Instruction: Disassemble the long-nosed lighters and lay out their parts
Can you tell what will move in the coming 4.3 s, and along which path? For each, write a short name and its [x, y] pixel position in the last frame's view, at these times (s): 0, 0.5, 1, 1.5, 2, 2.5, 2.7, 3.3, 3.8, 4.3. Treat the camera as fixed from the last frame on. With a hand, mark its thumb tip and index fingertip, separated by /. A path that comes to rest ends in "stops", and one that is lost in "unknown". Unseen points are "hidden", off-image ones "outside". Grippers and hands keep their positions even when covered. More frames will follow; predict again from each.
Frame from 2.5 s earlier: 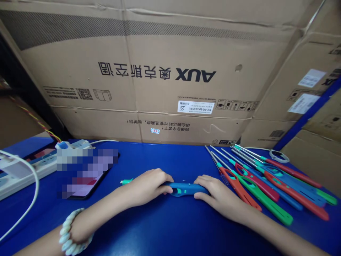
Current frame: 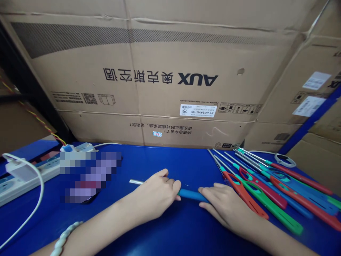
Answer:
blue long-nosed lighter: [182, 193] [183, 193] [163, 162] [167, 175] [166, 191] [167, 198] stops
small dark red screwdriver: hidden hidden hidden hidden [224, 177] [224, 177] [224, 177] [224, 177] [216, 179] [208, 182]
left hand: [179, 194]/[173, 196] [179, 196]/[174, 190] [155, 166]/[157, 165] [161, 182]/[161, 177] [185, 196]/[187, 195] [188, 201]/[191, 195] stops
right hand: [203, 204]/[198, 196] [195, 203]/[190, 192] [200, 185]/[191, 184] [194, 194]/[193, 200] [197, 190]/[196, 198] [196, 189]/[195, 196] [196, 190]/[196, 198] [196, 193]/[195, 200] [206, 182]/[205, 180] [207, 194]/[205, 194]

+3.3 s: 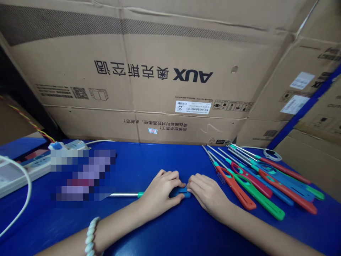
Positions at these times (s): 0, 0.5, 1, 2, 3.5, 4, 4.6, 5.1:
small dark red screwdriver: [217, 171] [209, 174] [201, 176] [205, 177] [194, 175] stops
right hand: [190, 187]/[190, 193] [200, 176]/[199, 175] [200, 187]/[198, 188] [207, 178]/[201, 178] [186, 171]/[186, 168] [193, 171]/[184, 167] [189, 169]/[189, 169] [191, 176]/[178, 169]

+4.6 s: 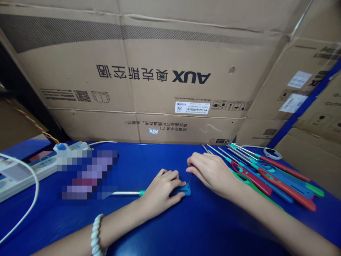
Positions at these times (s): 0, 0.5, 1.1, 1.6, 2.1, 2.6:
right hand: [189, 167]/[189, 168] [191, 174]/[178, 167] [191, 169]/[184, 168] [191, 173]/[179, 172] [191, 170]/[188, 172] [188, 170]/[190, 171]

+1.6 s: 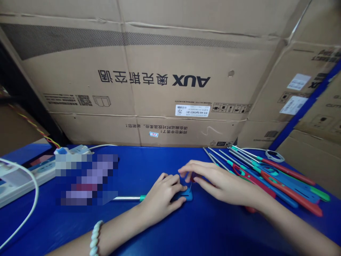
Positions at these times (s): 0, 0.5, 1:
right hand: [192, 177]/[180, 177] [192, 175]/[189, 176] [190, 174]/[191, 175]

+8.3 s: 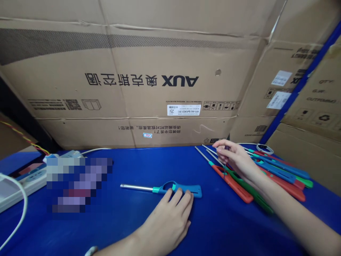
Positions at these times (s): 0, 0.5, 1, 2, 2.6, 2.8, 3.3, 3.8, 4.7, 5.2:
blue long-nosed lighter: [169, 189] [167, 199] [164, 200] [159, 191] stops
small dark red screwdriver: [226, 156] [210, 166] [205, 168] [189, 168] [188, 166] [189, 167] [187, 168] [190, 167] [190, 167] [187, 168]
left hand: [194, 222]/[195, 197] [188, 228]/[192, 204] [186, 229]/[190, 204] [177, 213]/[184, 191] stops
right hand: [215, 148]/[213, 148] [205, 162]/[206, 169] [201, 166]/[201, 174] [190, 157]/[190, 164] [188, 158]/[191, 166] [188, 158]/[189, 172] [189, 158]/[187, 171] [191, 153]/[191, 170] [190, 156]/[189, 167] [189, 160]/[189, 166]

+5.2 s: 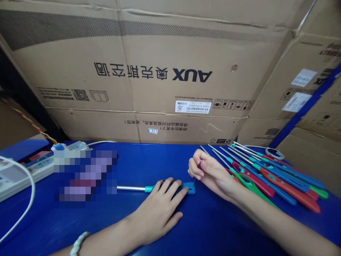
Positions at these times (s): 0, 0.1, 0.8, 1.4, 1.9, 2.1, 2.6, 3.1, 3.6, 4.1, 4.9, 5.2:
small dark red screwdriver: [198, 169] [198, 168] [201, 167] [199, 171] [199, 169] [201, 169] [200, 160] [194, 167] [198, 163] [204, 163] stops
right hand: [201, 160]/[200, 166] [202, 158]/[200, 172] [206, 158]/[197, 163] [203, 167]/[201, 174] [201, 158]/[200, 173] [207, 157]/[198, 166] [203, 155]/[195, 169] [189, 170]/[191, 172] [198, 173]/[197, 177] [196, 183]/[193, 187] [192, 181]/[192, 186] [194, 173]/[195, 178]

